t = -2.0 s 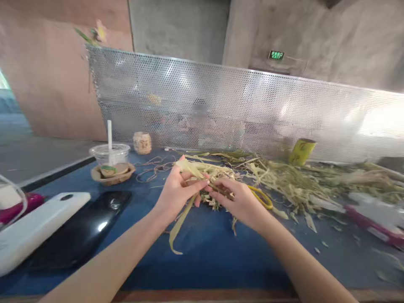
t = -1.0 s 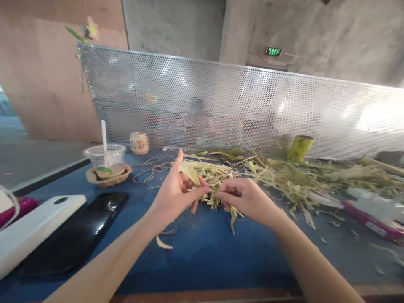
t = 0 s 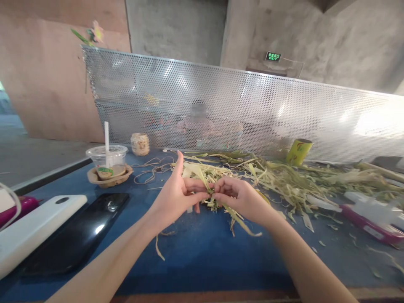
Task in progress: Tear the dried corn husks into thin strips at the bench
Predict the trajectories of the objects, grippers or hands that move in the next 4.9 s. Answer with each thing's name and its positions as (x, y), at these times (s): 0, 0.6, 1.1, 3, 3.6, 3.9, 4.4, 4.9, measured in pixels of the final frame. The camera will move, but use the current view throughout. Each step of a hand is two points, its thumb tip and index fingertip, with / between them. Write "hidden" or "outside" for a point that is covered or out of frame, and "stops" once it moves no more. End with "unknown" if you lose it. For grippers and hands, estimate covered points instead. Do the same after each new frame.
dried corn husk strips: (209, 191) (205, 190) (209, 191) (191, 167) (197, 181) (203, 181) (204, 184) (200, 186)
left hand: (210, 191)/(177, 152) (202, 179)/(168, 149) (210, 189)/(199, 184) (185, 175)/(168, 149) (195, 179)/(162, 143) (208, 189)/(170, 147) (210, 186)/(182, 152) (202, 181)/(180, 159)
right hand: (214, 196)/(218, 196) (203, 194)/(206, 191) (212, 191)/(206, 184) (200, 164)/(196, 163) (201, 182)/(203, 170) (205, 180)/(205, 168) (212, 185)/(210, 168) (215, 187)/(209, 176)

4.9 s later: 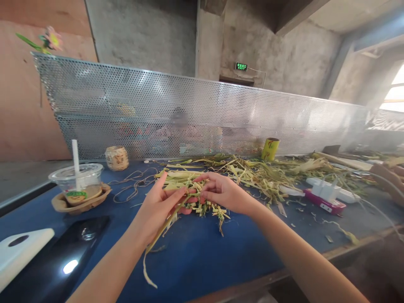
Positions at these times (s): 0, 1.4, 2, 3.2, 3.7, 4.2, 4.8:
dried corn husk strips: (186, 195) (194, 199) (196, 193) (199, 194) (204, 200) (200, 193) (195, 194)
left hand: (188, 191)/(164, 172) (188, 192)/(161, 173) (197, 199)/(163, 171) (201, 209)/(164, 178) (204, 211)/(168, 180) (200, 204)/(170, 179) (197, 208)/(171, 183)
right hand: (201, 194)/(195, 184) (199, 202)/(192, 203) (196, 194)/(202, 198) (192, 195)/(192, 205) (205, 189)/(201, 197) (197, 189)/(197, 198) (198, 190)/(211, 203)

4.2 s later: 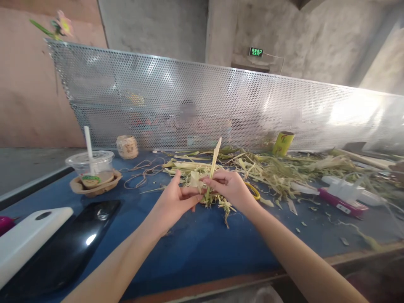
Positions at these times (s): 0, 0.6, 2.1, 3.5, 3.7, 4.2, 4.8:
dried corn husk strips: (206, 184) (201, 185) (207, 199) (204, 190) (201, 192) (206, 198) (207, 205)
left hand: (206, 195)/(177, 169) (202, 198)/(177, 173) (209, 200)/(189, 173) (207, 197)/(188, 179) (201, 196)/(187, 180) (207, 203)/(187, 173) (209, 209)/(192, 174)
right hand: (204, 180)/(203, 189) (204, 181)/(218, 194) (202, 191)/(193, 171) (212, 177)/(209, 175) (209, 189)/(203, 191) (212, 193)/(206, 197) (212, 200)/(207, 206)

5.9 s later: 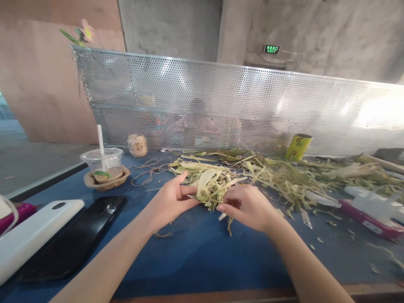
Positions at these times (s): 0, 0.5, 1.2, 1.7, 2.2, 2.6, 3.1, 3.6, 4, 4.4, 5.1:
dried corn husk strips: (207, 185) (206, 186) (209, 188) (212, 188) (217, 187) (224, 184) (213, 193) (210, 187) (215, 187) (220, 182) (223, 181)
left hand: (202, 199)/(185, 169) (205, 197)/(184, 168) (207, 200)/(182, 162) (208, 206)/(186, 164) (208, 215)/(186, 166) (195, 240)/(187, 183) (205, 188)/(175, 158) (194, 176)/(169, 148) (209, 191)/(206, 178) (219, 213)/(207, 167) (200, 189)/(200, 166)
right hand: (217, 203)/(232, 212) (201, 203)/(210, 190) (201, 203)/(203, 193) (203, 201)/(202, 196) (212, 192)/(211, 187) (230, 174)/(229, 171) (221, 189)/(214, 187) (213, 194)/(217, 191) (221, 183)/(218, 187) (222, 179)/(223, 182) (223, 176)/(225, 182)

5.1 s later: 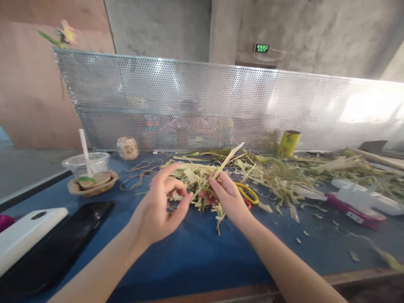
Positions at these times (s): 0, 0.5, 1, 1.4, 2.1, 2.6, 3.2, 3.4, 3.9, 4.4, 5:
dried corn husk strips: (208, 181) (201, 186) (202, 189) (203, 189) (193, 190) (192, 188) (197, 193) (198, 193) (202, 192) (196, 195) (201, 193)
left hand: (184, 190)/(184, 167) (191, 189)/(159, 161) (201, 195)/(173, 161) (202, 198)/(174, 162) (193, 193)/(164, 161) (188, 185)/(159, 162) (196, 191)/(158, 157) (196, 196)/(158, 159) (194, 198)/(157, 162) (190, 188)/(158, 164) (203, 198)/(173, 166)
right hand: (208, 177)/(211, 182) (199, 188)/(198, 188) (201, 190)/(202, 192) (209, 182)/(213, 188) (207, 197)/(209, 210) (204, 199)/(202, 198) (195, 195)/(197, 196) (196, 192)/(202, 201) (204, 182)/(203, 198) (195, 196)/(198, 199) (200, 192)/(203, 195)

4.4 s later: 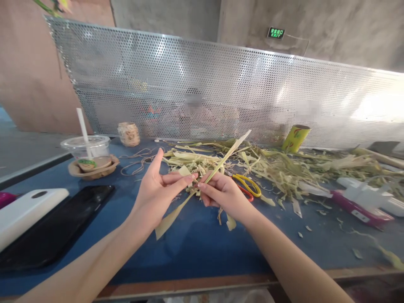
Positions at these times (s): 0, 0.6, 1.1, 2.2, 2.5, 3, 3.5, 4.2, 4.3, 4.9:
dried corn husk strips: (199, 183) (204, 182) (205, 186) (198, 192) (201, 187) (206, 180) (205, 184) (200, 185) (200, 184) (200, 182)
left hand: (193, 177)/(160, 151) (207, 187)/(176, 153) (207, 191)/(182, 157) (196, 182)/(171, 156) (200, 187)/(175, 153) (193, 179)/(165, 147) (201, 183)/(171, 156) (198, 183)/(166, 156) (200, 183)/(167, 156) (202, 187)/(171, 150)
right hand: (198, 184)/(201, 188) (204, 182)/(207, 184) (211, 173)/(211, 180) (209, 197)/(197, 200) (209, 189)/(203, 191) (221, 183)/(211, 183) (211, 184)/(206, 186) (206, 189)/(206, 189) (205, 187)/(207, 189) (204, 184)/(212, 192)

